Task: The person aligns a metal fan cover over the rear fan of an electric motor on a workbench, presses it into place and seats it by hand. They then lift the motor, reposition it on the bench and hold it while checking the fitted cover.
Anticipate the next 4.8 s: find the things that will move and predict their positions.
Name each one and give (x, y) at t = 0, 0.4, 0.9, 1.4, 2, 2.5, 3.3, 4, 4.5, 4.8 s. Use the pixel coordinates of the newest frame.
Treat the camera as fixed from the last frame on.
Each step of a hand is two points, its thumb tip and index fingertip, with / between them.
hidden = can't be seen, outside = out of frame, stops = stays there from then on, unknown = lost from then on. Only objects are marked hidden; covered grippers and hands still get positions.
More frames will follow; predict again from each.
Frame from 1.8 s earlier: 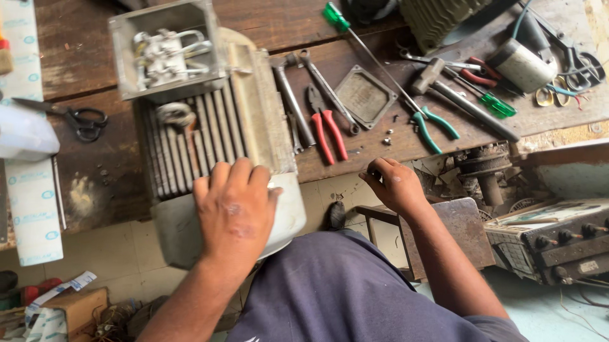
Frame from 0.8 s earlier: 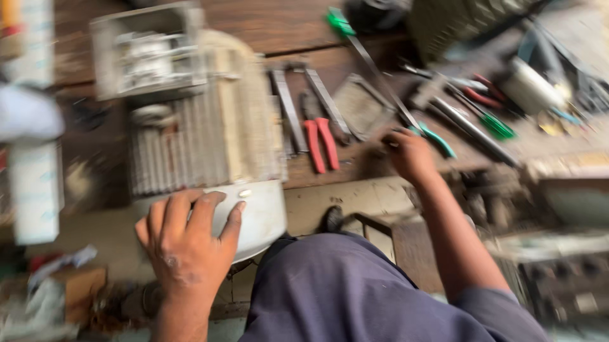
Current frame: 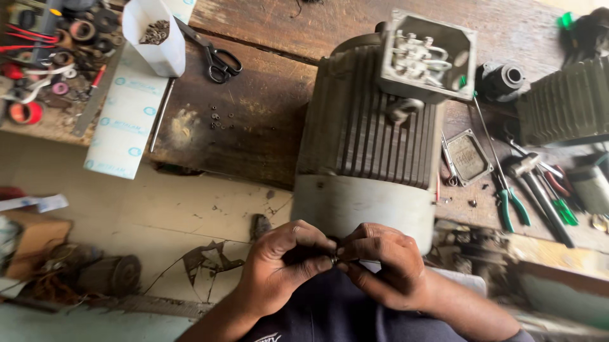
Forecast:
grey metal fan cover: (364, 211) (364, 211) (364, 211) (350, 225) (357, 227) (358, 225) (358, 220) stops
small silver bolt: (336, 259) (296, 221) (308, 201) (344, 188) (332, 187) (327, 185) hidden hidden hidden hidden
left hand: (330, 263)/(331, 250) (293, 224)/(298, 223) (312, 209)/(316, 208) (303, 260)/(310, 185) (313, 253)/(316, 188) (310, 252)/(316, 187) (313, 253)/(316, 182) stops
right hand: (344, 265)/(344, 254) (299, 233)/(299, 213) (310, 212)/(305, 191) (347, 196)/(346, 189) (340, 195)/(337, 186) (337, 194)/(331, 186) (335, 191)/(330, 186) (340, 185)/(343, 183) (326, 187)/(334, 178) (330, 190)/(335, 174)

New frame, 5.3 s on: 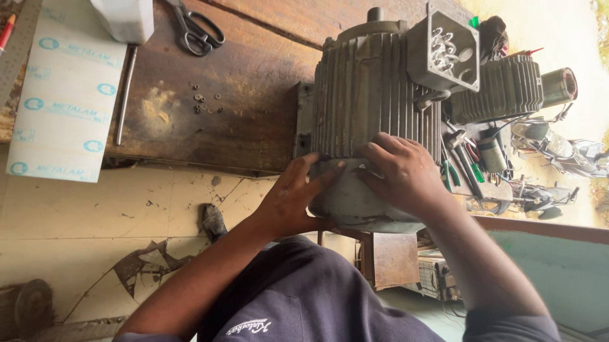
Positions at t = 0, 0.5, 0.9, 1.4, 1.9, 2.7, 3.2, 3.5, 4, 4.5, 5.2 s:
left hand: (336, 231)/(341, 165) (360, 169)/(358, 162) (354, 172)/(351, 158) (335, 168)/(336, 163) (320, 170)/(316, 162) (294, 172)/(288, 168) (282, 172)/(277, 169) (282, 172)/(277, 169) (276, 173)/(270, 169) stops
right hand: (358, 172)/(367, 161) (465, 184)/(445, 182) (451, 181)/(446, 182) (465, 197)/(477, 174) (423, 186)/(427, 171) (416, 182)/(422, 182) (421, 176)/(425, 167) (427, 177)/(434, 167) (426, 180)/(431, 172) (417, 175)/(418, 171) (411, 177)/(413, 175)

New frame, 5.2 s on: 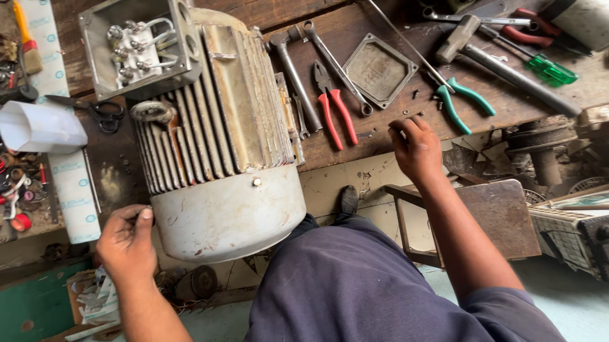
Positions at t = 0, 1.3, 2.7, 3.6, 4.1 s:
left hand: (147, 212)/(143, 209) (198, 235)/(158, 200) (173, 187)/(214, 171) (146, 221)/(157, 213) (213, 184)/(215, 171)
right hand: (390, 130)/(392, 125) (302, 159)/(296, 156) (299, 175)/(294, 156) (141, 245)/(121, 236) (133, 244)/(134, 239)

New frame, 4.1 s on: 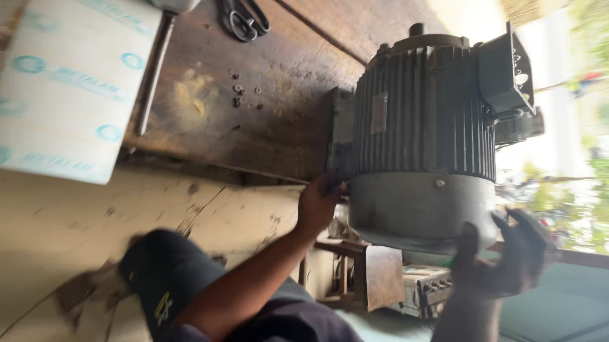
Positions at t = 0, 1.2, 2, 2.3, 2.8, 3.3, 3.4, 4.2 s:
grey metal fan cover: (422, 211) (453, 203) (402, 209) (405, 206) (402, 207) (413, 209) (421, 208) (413, 205)
left hand: (349, 180)/(348, 168) (350, 191)/(349, 190) (348, 192)/(348, 189) (332, 203)/(331, 195) (366, 204)/(373, 202) (358, 196)/(369, 196) (357, 194)/(371, 194) (352, 201)/(353, 194)
right hand: (473, 217)/(495, 213) (512, 237)/(536, 229) (349, 198)/(356, 180) (351, 210)/(349, 186) (352, 213)/(360, 182) (356, 208)/(354, 194) (360, 211)/(358, 193) (362, 211)/(357, 195)

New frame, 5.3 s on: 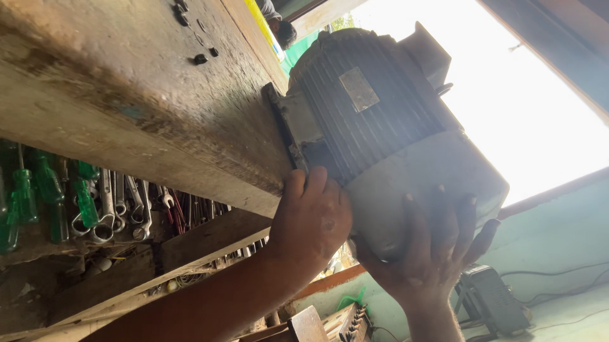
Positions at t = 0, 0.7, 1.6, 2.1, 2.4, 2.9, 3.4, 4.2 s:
left hand: (333, 210)/(327, 207) (321, 204)/(318, 204) (325, 205)/(326, 208) (322, 203)/(324, 206) (323, 199)/(328, 203) (314, 208)/(315, 206) (306, 211)/(308, 205) (312, 209)/(310, 202)
right hand: (353, 234)/(411, 197) (342, 227)/(402, 196) (345, 226)/(399, 198) (340, 225)/(396, 197) stops

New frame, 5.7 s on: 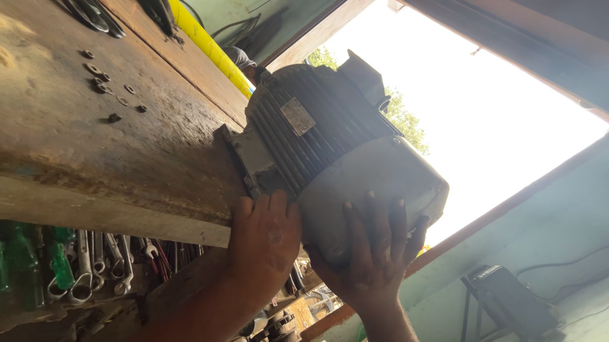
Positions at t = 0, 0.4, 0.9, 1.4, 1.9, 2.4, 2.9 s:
left hand: (285, 229)/(286, 222) (289, 233)/(285, 224) (293, 238)/(288, 227) (289, 234)/(287, 227) (288, 225)/(286, 225) (280, 236)/(278, 234) (283, 238)/(282, 224)
right hand: (308, 244)/(352, 206) (311, 244)/(329, 209) (309, 242)/(329, 211) (309, 242)/(326, 211) (309, 239)/(324, 211) (307, 249)/(321, 216) (302, 250)/(315, 214)

